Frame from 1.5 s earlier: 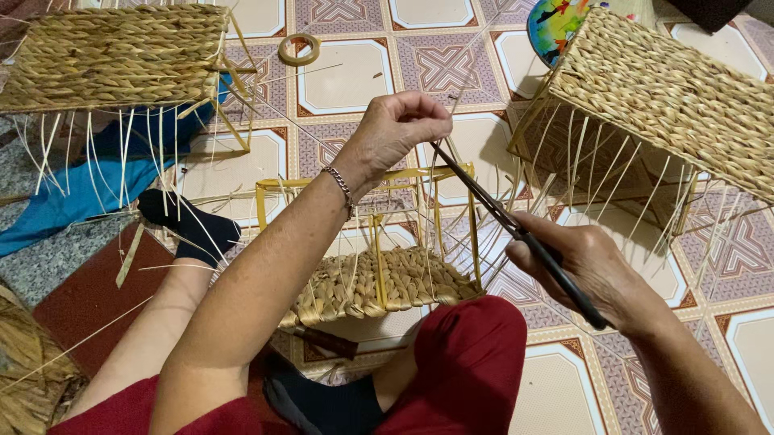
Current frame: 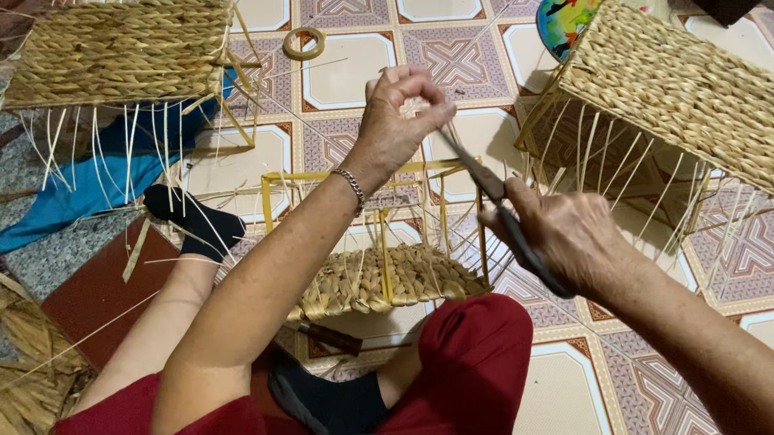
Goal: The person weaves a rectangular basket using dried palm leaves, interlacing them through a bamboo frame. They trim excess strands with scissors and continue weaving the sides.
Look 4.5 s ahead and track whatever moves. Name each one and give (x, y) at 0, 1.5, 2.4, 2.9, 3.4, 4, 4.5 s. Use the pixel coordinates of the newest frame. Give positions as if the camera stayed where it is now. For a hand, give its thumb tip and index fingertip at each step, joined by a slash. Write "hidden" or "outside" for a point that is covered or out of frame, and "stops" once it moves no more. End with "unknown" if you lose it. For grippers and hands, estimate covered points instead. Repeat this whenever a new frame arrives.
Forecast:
black-handled scissors: (496, 196) (556, 333) stops
partly woven rectangular basket frame: (377, 248) (379, 174) (368, 168) (372, 174) (386, 165) (371, 169) (373, 168)
left hand: (453, 109)/(438, 112) (376, 32)/(369, 66) (327, 252)/(322, 246) (302, 230)/(301, 217) (285, 227)/(283, 219) (318, 205)/(318, 177) (308, 195)/(304, 166)
right hand: (480, 217)/(510, 202) (502, 285)/(509, 273) (480, 238)/(510, 224) (448, 218)/(456, 207) (478, 214)/(489, 201) (445, 166)/(443, 157) (444, 166)/(451, 161)

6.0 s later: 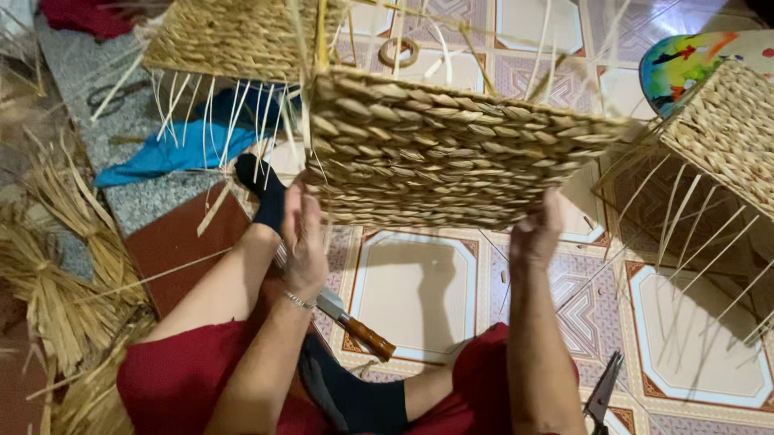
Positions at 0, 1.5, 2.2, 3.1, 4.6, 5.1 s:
partly woven rectangular basket frame: (441, 127) (463, 196) (478, 201) (474, 200) (464, 206) (461, 206)
left hand: (317, 200)/(309, 178) (417, 215)/(434, 201) (528, 204)/(538, 223) (504, 257)/(510, 240) (494, 234)/(498, 186) (492, 227)/(492, 215)
right hand: (549, 191)/(542, 186) (541, 230)/(568, 214) (511, 239)/(547, 232) (518, 255)/(532, 250) (512, 241)/(539, 213) (512, 241)/(521, 225)

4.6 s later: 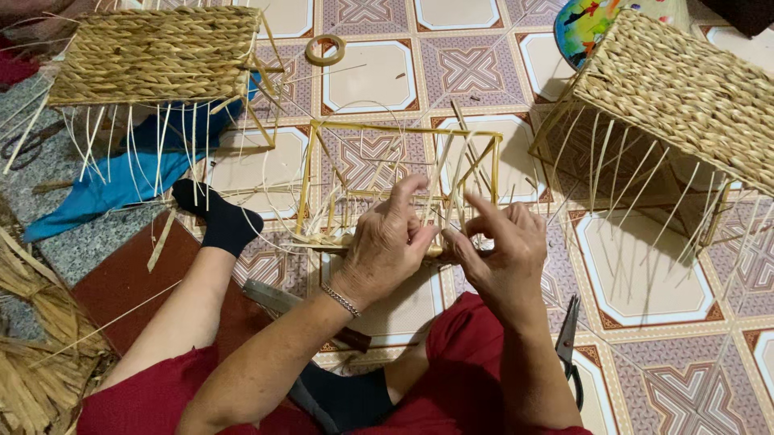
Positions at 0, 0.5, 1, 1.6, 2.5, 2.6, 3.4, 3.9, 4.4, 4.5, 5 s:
left hand: (432, 228)/(423, 182) (429, 222)/(426, 211) (434, 232)/(421, 241) (438, 234)/(445, 225) (453, 228)/(443, 231) (451, 227)/(444, 224) (446, 221)/(449, 212) (451, 215)/(451, 195) (449, 210)/(451, 185) (444, 206)/(449, 183) (318, 224)/(319, 212)
right hand: (447, 233)/(466, 202) (447, 233)/(452, 216) (451, 234)/(457, 211) (472, 235)/(467, 211) (469, 236)/(473, 236) (471, 233)/(473, 237) (474, 233)/(466, 209) (472, 228)/(470, 204) (456, 237)/(464, 222) (442, 244)/(448, 230) (438, 233)/(438, 222)

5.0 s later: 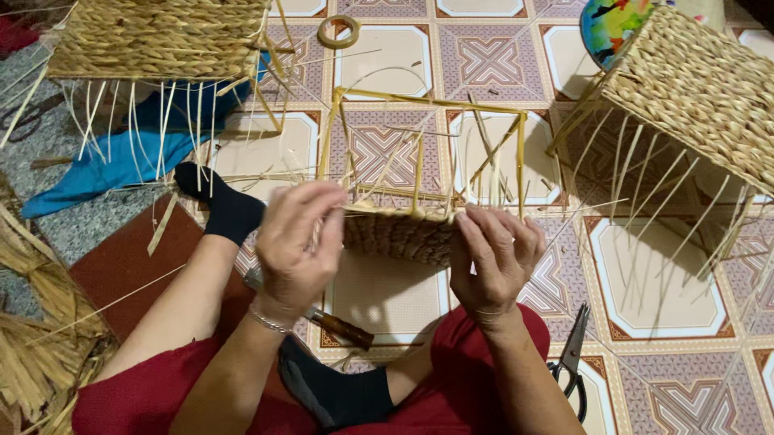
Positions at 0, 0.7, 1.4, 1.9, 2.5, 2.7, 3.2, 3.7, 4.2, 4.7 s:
partly woven rectangular basket frame: (421, 187) (416, 189) (420, 192) (414, 192) (422, 194) (418, 198) (416, 203) (419, 205) stops
left hand: (338, 208)/(340, 196) (327, 215)/(309, 186) (293, 224)/(281, 209) (357, 242)/(346, 216) (367, 197)/(364, 161) (347, 207)/(333, 151) (358, 213)/(369, 198) (376, 132)/(378, 133) (371, 117)/(370, 123) (361, 123)/(354, 117)
right hand: (458, 225)/(460, 214) (448, 218)/(447, 203) (383, 213)/(380, 208) (388, 213)/(392, 214) (393, 224)/(412, 214) (388, 229)/(393, 222) (386, 242)/(388, 227) (385, 252)/(389, 247) stops

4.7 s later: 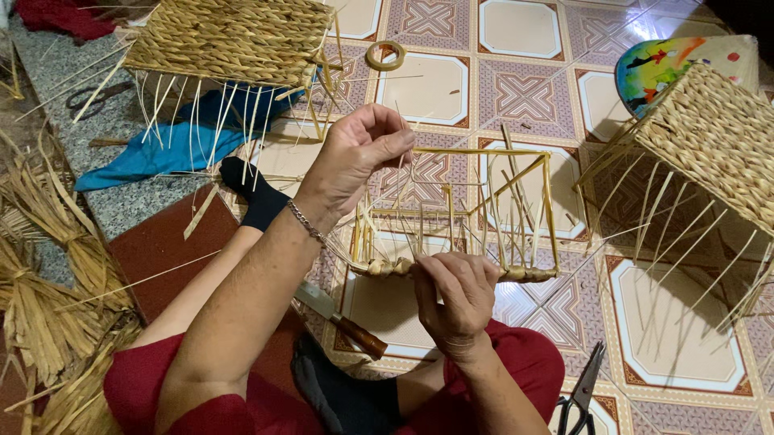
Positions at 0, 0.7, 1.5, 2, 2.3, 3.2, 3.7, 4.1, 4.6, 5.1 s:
left hand: (407, 136)/(400, 130) (404, 135)/(403, 113) (410, 133)/(401, 129) (408, 130)/(398, 129) (404, 108)/(395, 103) (358, 272)/(339, 279) (380, 247)/(375, 248) (384, 247)/(379, 230) (394, 231)/(394, 224) (384, 171)/(383, 150)
right hand: (417, 261)/(421, 253) (415, 264)/(417, 254) (413, 269)/(415, 259) (410, 273)/(413, 265) (410, 271)/(414, 264) (425, 274)/(404, 265) (423, 275)/(403, 267) (420, 276)/(403, 267) (424, 279)/(405, 267) (427, 281)/(415, 253)

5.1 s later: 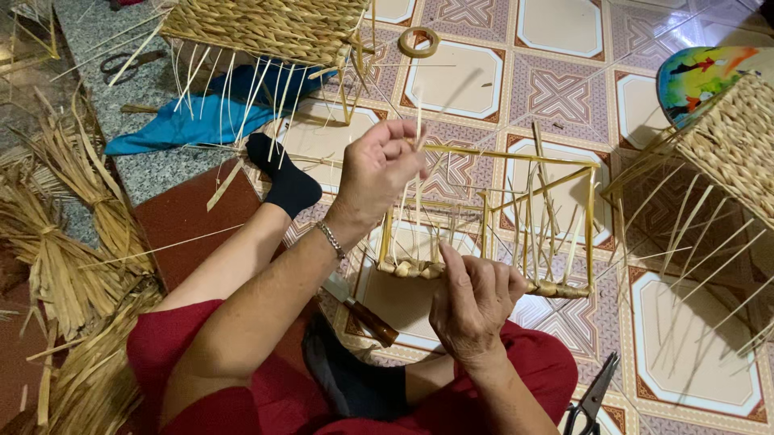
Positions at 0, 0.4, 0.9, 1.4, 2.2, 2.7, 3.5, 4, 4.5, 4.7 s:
partly woven rectangular basket frame: (487, 227) (487, 225) (488, 219) (490, 213) (485, 209) (487, 210) (486, 213) (484, 226) (488, 242) (493, 245)
left hand: (421, 156)/(421, 135) (422, 144)/(425, 120) (422, 149)/(431, 115) (389, 234)/(392, 222) (401, 255)/(401, 249) (404, 244)/(416, 234) (415, 237)/(417, 203) (418, 252)/(428, 237) (413, 267)/(413, 255) (401, 229)/(396, 216)
right hand: (451, 270)/(445, 241) (446, 265)/(437, 241) (431, 242)/(440, 241) (453, 238)/(460, 235) (492, 239)/(493, 239) (515, 246)/(514, 244) (496, 232)/(495, 229) (447, 162)/(457, 155) (442, 154)/(445, 152) (440, 153)/(444, 150)

